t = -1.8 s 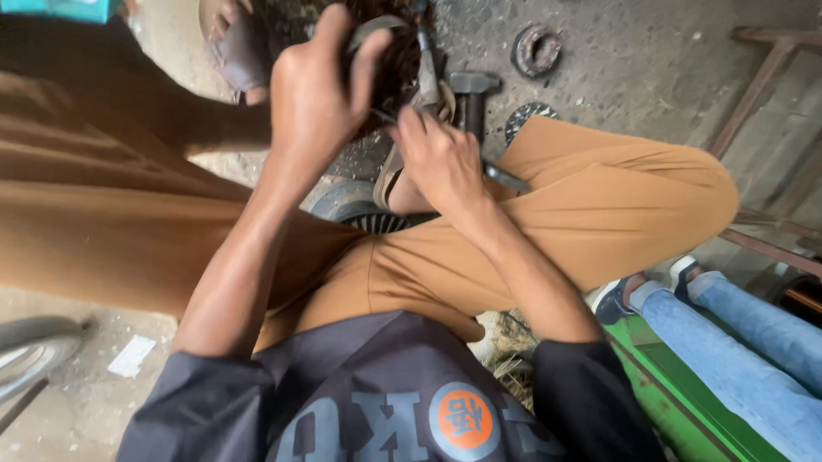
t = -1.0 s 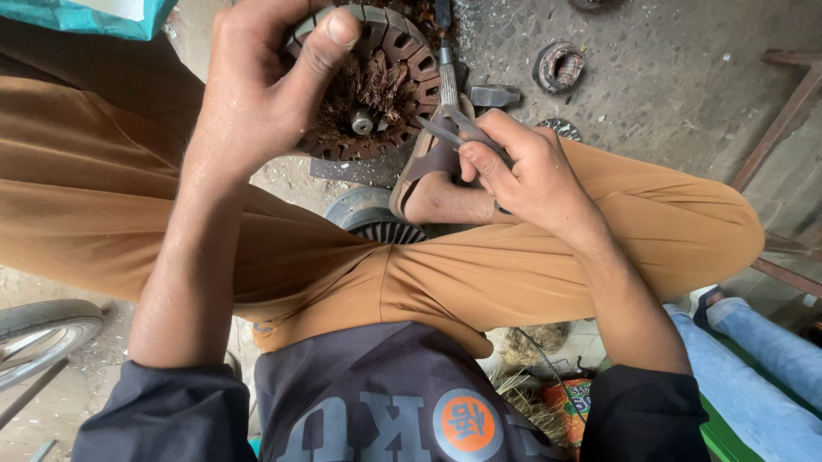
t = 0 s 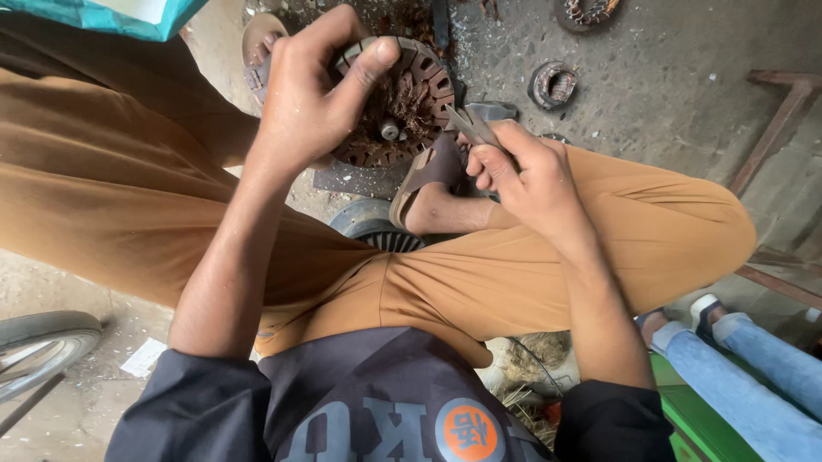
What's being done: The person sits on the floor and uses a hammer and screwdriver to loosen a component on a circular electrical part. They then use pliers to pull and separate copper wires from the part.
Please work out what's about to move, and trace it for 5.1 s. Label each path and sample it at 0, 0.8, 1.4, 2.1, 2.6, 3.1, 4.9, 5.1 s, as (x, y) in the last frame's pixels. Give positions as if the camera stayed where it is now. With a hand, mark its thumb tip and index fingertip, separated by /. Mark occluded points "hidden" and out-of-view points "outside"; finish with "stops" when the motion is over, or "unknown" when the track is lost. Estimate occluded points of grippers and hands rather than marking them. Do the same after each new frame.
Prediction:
round slotted motor stator with copper windings: (389, 103) (390, 116) (389, 117) (389, 74) (387, 53) (383, 64) hidden (380, 71)
large metal scissors: (495, 151) (502, 159) (491, 155) (425, 198) (409, 163) (409, 161) (410, 159) (407, 141)
left hand: (394, 51)/(360, 66) (389, 68)/(356, 89) (381, 47)/(354, 77) (317, 39)/(335, 51) (336, 42)/(334, 35) (332, 45)/(333, 46) unknown
right hand: (476, 146)/(471, 141) (471, 156)/(487, 161) (455, 138)/(480, 146) (415, 179)/(407, 185) (393, 143)/(399, 147) (393, 120)/(403, 112) (386, 103)/(389, 118) (392, 106)/(398, 107)

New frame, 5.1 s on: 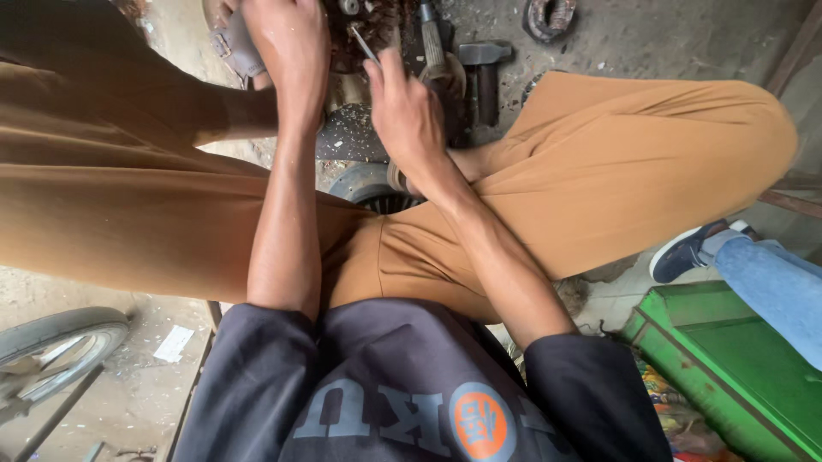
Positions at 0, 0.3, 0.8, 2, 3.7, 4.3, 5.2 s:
round slotted motor stator with copper windings: (356, 19) (357, 39) (334, 6) (376, 8) hidden (359, 11) (408, 6)
large metal scissors: (396, 96) (453, 87) (403, 138) (456, 118) (426, 96) (437, 104) (483, 108)
right hand: (374, 58)/(381, 58) (439, 36)/(433, 46) (386, 115)/(387, 120) (428, 95)/(435, 108) (394, 67)/(407, 73) (412, 89)/(410, 97) (480, 51)/(468, 35)

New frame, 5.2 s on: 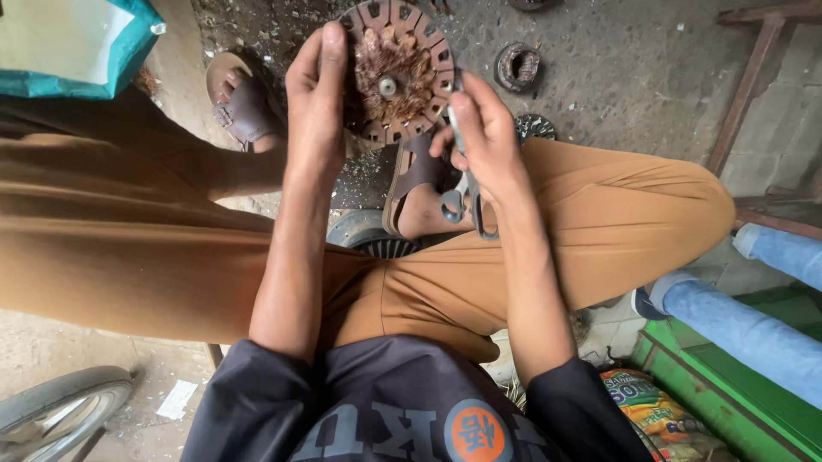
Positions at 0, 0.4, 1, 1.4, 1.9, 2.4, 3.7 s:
round slotted motor stator with copper windings: (388, 74) (375, 58) (400, 53) (386, 32) (404, 42) (376, 44) (384, 56)
large metal scissors: (464, 154) (424, 204) (420, 149) (420, 130) (424, 124) (409, 158) (409, 151)
left hand: (329, 29)/(359, 43) (303, 28)/(329, 47) (334, 18)/(354, 29) (330, 10)/(331, 5) (370, 20)/(362, 12) (313, 18)/(333, 32) (314, 18)/(361, 22)
right hand: (456, 106)/(444, 92) (421, 190)/(406, 188) (409, 125)/(413, 137) (407, 114)/(414, 109) (413, 100)/(418, 106) (400, 144)/(392, 141) (397, 130)/(405, 143)

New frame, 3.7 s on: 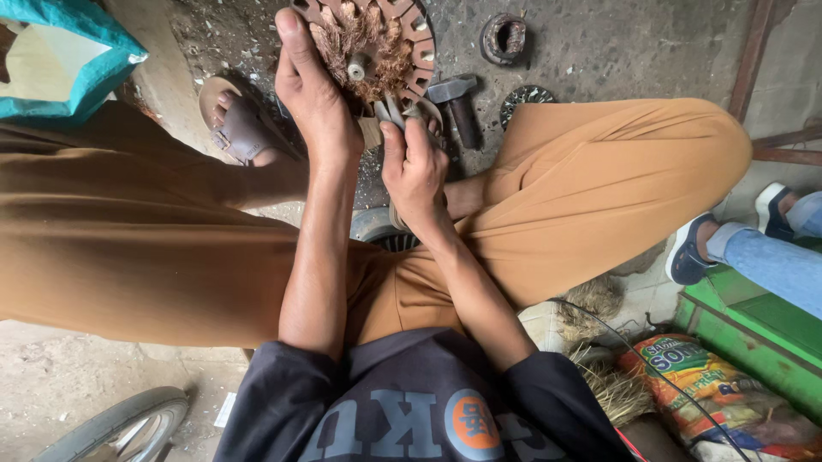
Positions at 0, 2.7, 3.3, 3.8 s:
round slotted motor stator with copper windings: (361, 54) hidden (380, 59) (342, 40)
large metal scissors: (403, 144) (413, 140) (458, 103) (409, 167)
right hand: (389, 125)/(399, 136) (390, 96)/(393, 109) (445, 54)/(438, 41) (404, 153)/(391, 155)

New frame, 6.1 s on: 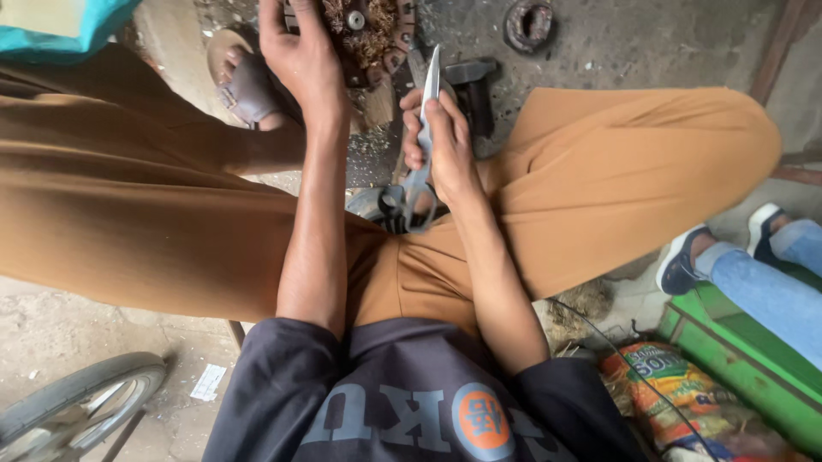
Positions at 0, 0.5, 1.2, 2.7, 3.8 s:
round slotted motor stator with copper windings: (358, 23) (366, 32) (374, 21) (429, 51) (376, 11)
large metal scissors: (425, 139) (405, 131) (403, 164) (413, 169) (431, 189)
left hand: outside outside/(316, 6) outside/(329, 9) (414, 34)/(392, 17) outside
right hand: (423, 95)/(400, 103) (388, 101)/(384, 113) (394, 127)/(387, 141) (411, 95)/(407, 104) (434, 148)/(405, 140)

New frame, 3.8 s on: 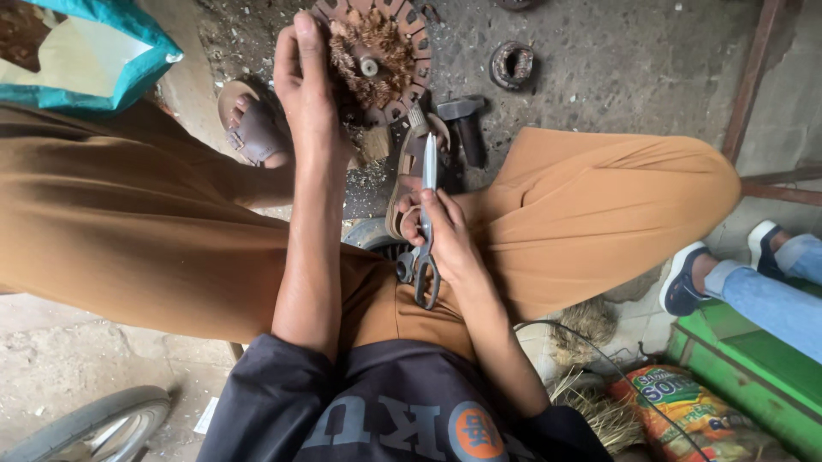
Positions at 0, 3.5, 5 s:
large metal scissors: (428, 218) (421, 164) (434, 152)
right hand: (429, 180)/(402, 173) (417, 144)/(404, 147) (435, 108)/(429, 110)

